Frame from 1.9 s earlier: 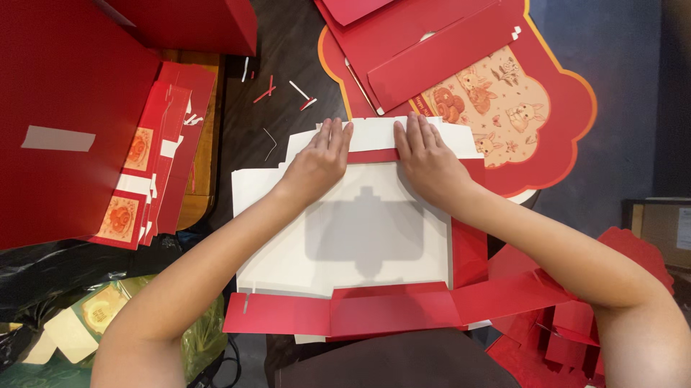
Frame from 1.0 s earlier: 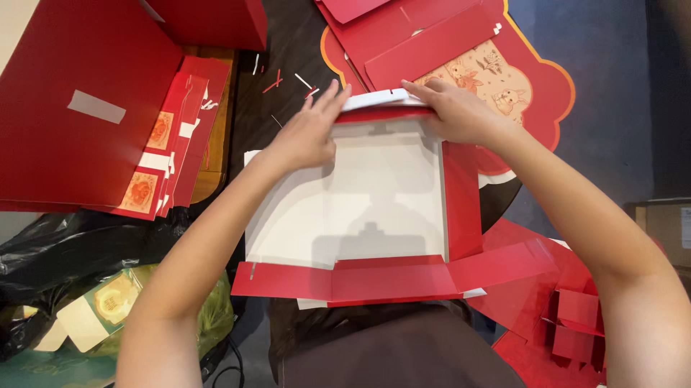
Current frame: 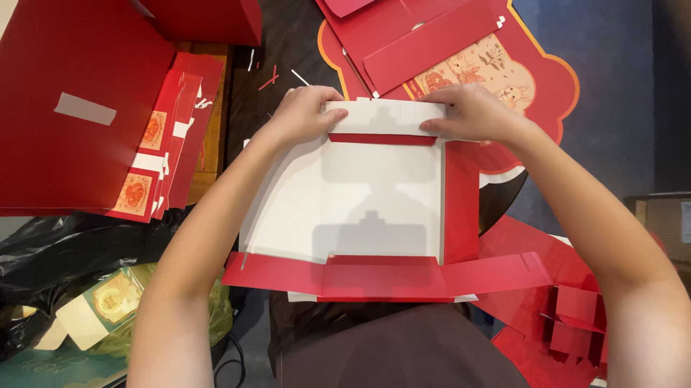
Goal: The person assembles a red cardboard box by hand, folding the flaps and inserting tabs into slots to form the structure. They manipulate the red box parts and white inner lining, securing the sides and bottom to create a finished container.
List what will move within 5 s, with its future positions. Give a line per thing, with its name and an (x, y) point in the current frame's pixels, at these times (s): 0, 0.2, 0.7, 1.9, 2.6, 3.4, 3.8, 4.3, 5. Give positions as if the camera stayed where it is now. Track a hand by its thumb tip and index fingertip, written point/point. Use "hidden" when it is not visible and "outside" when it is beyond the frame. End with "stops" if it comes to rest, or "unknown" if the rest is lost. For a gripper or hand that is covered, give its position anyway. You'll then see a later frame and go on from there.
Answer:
red cardboard box with white lining: (370, 200) (370, 203) (371, 205) (374, 209) (374, 209) (371, 220) (370, 253) (367, 260) (364, 255)
left hand: (343, 115)/(341, 109) (364, 128)/(361, 99) (366, 128)/(364, 131) (358, 140)/(370, 123) (347, 144)/(365, 119) (347, 162)/(366, 139) (352, 183)/(370, 167) (352, 189)/(367, 175) (351, 183)/(364, 175)
right hand: (426, 130)/(422, 103) (416, 150)/(409, 92) (421, 139)/(401, 113) (404, 147)/(402, 123) (407, 151)/(401, 119) (410, 162)/(399, 140) (410, 193)/(399, 172) (400, 166)/(405, 127) (409, 147)/(412, 72)

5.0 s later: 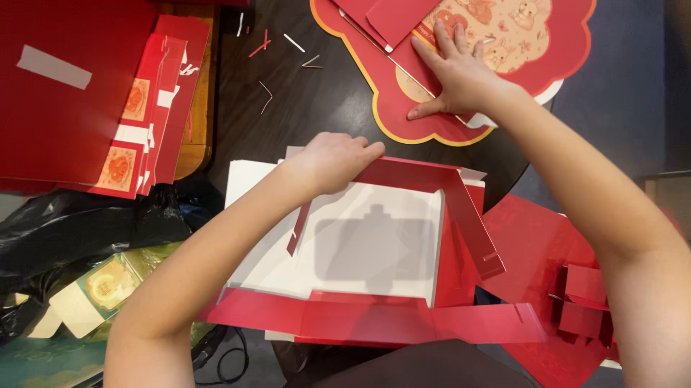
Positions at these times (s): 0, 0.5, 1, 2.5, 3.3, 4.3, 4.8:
red cardboard box with white lining: (365, 244) (370, 215) (371, 221) (373, 227) (363, 193) (339, 180) (350, 176)
stack of red scalloped rabbit-print box blanks: (451, 27) (465, 23) (454, 55) stops
left hand: (350, 166)/(364, 157) (357, 146)/(379, 119) (358, 107)/(357, 117) (362, 156)/(369, 145) (244, 229)/(218, 200) (256, 184)/(217, 134) (275, 134)/(273, 124)
right hand: (413, 124)/(416, 39) (443, 109)/(429, 48) (407, 153)/(401, 115) (416, 164)/(404, 143) (433, 139)/(440, 126) (429, 175)/(414, 99) (411, 132)/(397, 69)

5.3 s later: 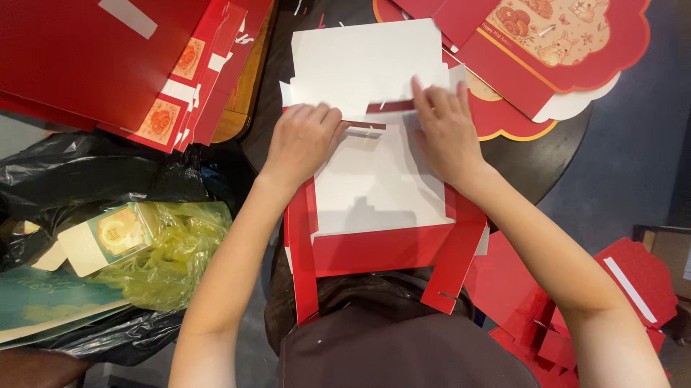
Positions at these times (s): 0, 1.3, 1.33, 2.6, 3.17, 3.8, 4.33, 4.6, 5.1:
red cardboard box with white lining: (378, 172) (384, 176) (385, 176) (379, 173) (389, 163) (394, 173) (394, 172) (393, 173) (395, 178)
left hand: (343, 124)/(334, 118) (351, 116)/(347, 110) (351, 117)/(347, 110) (301, 144)/(290, 91) (316, 107)/(334, 73) (352, 93)/(366, 72) (350, 98)/(393, 69) (355, 107)/(389, 84) (318, 115)/(328, 104)
right hand: (425, 126)/(421, 77) (410, 113)/(408, 107) (410, 113)/(408, 108) (455, 149)/(460, 92) (471, 135)/(468, 84) (436, 96)/(446, 105) (426, 108)/(434, 111) (433, 102)/(442, 104) (446, 109)/(476, 93)

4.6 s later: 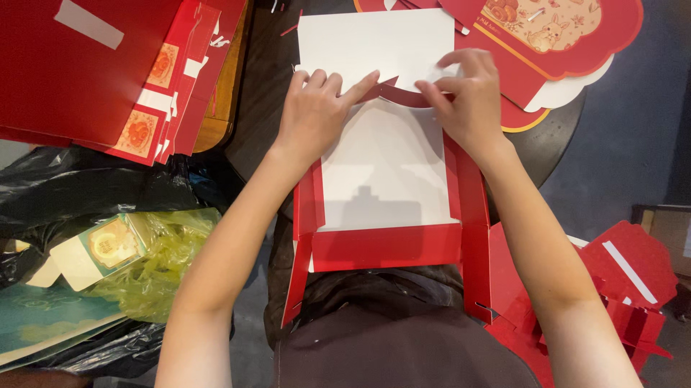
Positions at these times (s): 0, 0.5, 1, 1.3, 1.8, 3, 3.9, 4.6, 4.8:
left hand: (342, 97)/(375, 72) (305, 109)/(313, 96) (325, 103)/(319, 102) (320, 102)/(309, 105) (335, 110)/(319, 116) (321, 135)/(315, 123) (338, 136)/(341, 135) (344, 136)/(316, 113) (340, 137)/(270, 100)
right hand: (422, 87)/(431, 89) (435, 94)/(466, 76) (436, 95)/(454, 96) (441, 86)/(462, 99) (442, 88)/(456, 94) (439, 97)/(445, 98) (438, 99)/(446, 101) (436, 106)/(451, 96) (434, 106)/(446, 98)

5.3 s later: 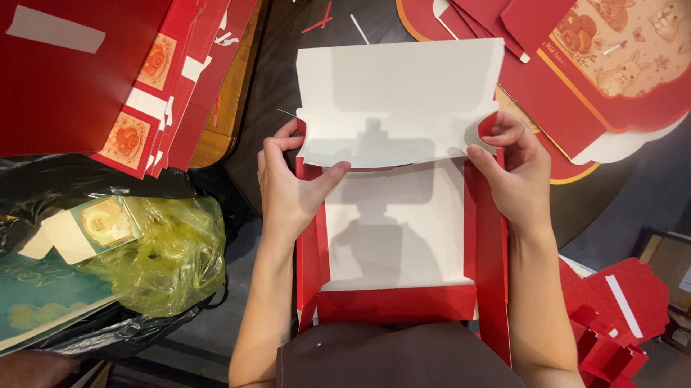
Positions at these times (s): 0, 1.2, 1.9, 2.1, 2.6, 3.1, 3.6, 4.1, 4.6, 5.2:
red cardboard box with white lining: (395, 216) (404, 223) (403, 227) (402, 227) (401, 236) (399, 239) (398, 241) (398, 238) (397, 239) (402, 230)
left hand: (350, 167)/(301, 143) (345, 162)/(324, 122) (341, 169)/(354, 146) (354, 164)/(369, 143) (348, 168)/(369, 148) (340, 180)/(373, 155) (357, 210)/(368, 151) (366, 199)/(385, 146) (368, 189)/(399, 154) (368, 134)/(373, 127)
right hand: (471, 151)/(490, 147) (489, 172)/(506, 151) (488, 169)/(501, 162) (480, 169)/(478, 153) (489, 172)/(468, 150) (478, 190)/(463, 161) (456, 215)/(459, 160) (440, 207)/(442, 155) (442, 197)/(433, 158) (461, 150)/(449, 122)

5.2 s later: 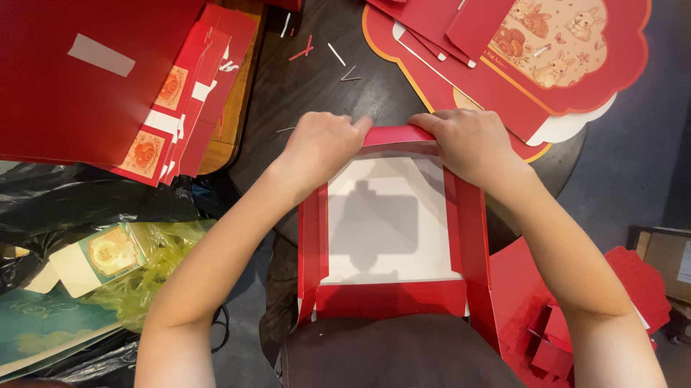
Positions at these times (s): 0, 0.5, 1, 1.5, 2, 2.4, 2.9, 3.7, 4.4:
left hand: (348, 139)/(352, 133) (373, 154)/(372, 116) (380, 169)/(375, 127) (374, 175)/(369, 121) (355, 116)/(359, 114) (347, 119)/(358, 111) (352, 114)/(357, 108) (347, 123)/(351, 118) (345, 131)/(354, 121)
right hand: (430, 144)/(416, 121) (414, 155)/(409, 116) (405, 168)/(411, 128) (418, 179)/(408, 121) (422, 113)/(421, 108) (419, 119)/(412, 110) (421, 118)/(412, 110) (419, 123)/(416, 115) (420, 129)/(413, 115)

